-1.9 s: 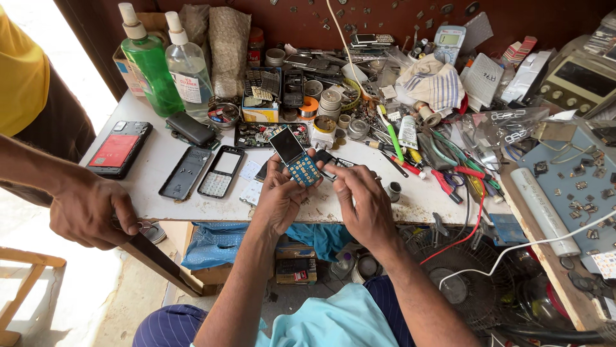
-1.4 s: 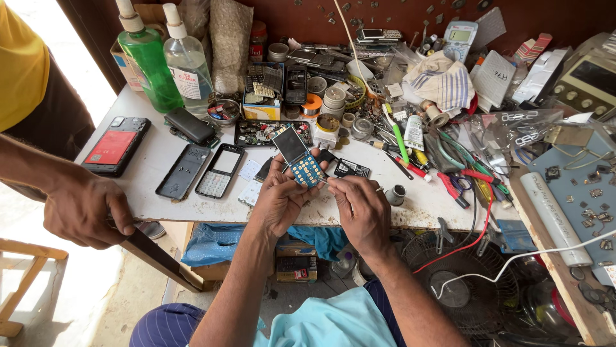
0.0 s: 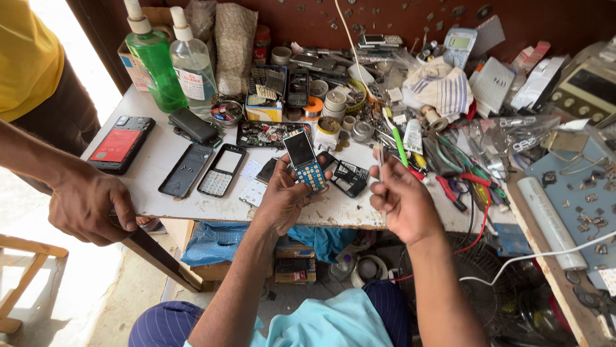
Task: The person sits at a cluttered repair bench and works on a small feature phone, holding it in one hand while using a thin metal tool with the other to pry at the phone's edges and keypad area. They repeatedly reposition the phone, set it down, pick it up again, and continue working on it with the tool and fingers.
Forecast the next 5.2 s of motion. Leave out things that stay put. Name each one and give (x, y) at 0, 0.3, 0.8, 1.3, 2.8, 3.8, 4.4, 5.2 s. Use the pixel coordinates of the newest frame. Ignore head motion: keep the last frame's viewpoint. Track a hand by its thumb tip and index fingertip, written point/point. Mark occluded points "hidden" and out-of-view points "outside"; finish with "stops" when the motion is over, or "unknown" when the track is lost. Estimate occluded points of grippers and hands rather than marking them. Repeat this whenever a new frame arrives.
thin metal tweezers: (381, 166) (384, 163) (376, 170) (384, 180) stops
left hand: (313, 187)/(303, 150) (311, 188)/(299, 152) (300, 162)/(303, 157) (302, 167)/(306, 155) (305, 172)/(309, 165) (305, 173)/(310, 167) (300, 168)/(302, 160) (300, 167)/(302, 160)
right hand: (387, 168)/(378, 157) (380, 173)/(381, 149) (368, 170)/(372, 150) (323, 180)/(321, 176) (325, 182)/(319, 182) stops

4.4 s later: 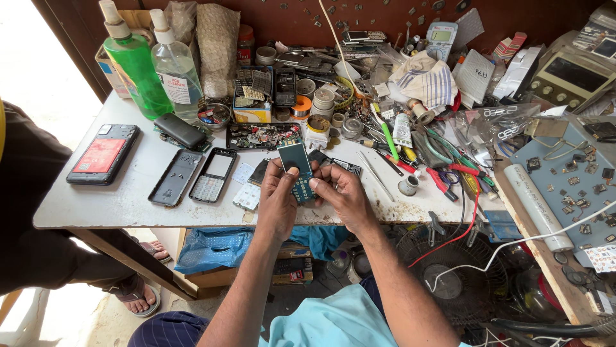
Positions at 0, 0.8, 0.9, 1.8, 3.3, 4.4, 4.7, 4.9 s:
left hand: (293, 168)/(295, 160) (293, 167)/(295, 160) (292, 168)/(293, 161) (288, 166)/(290, 157) (296, 169)/(298, 162) (286, 166)/(287, 158) (280, 165)/(282, 153) (285, 167)/(284, 150)
right hand: (315, 182)/(310, 178) (315, 182)/(310, 181) (318, 183)/(310, 180) (342, 186)/(335, 192) (317, 181)/(314, 179) (321, 176)/(313, 172) (308, 194)/(311, 171) (316, 186)/(315, 167)

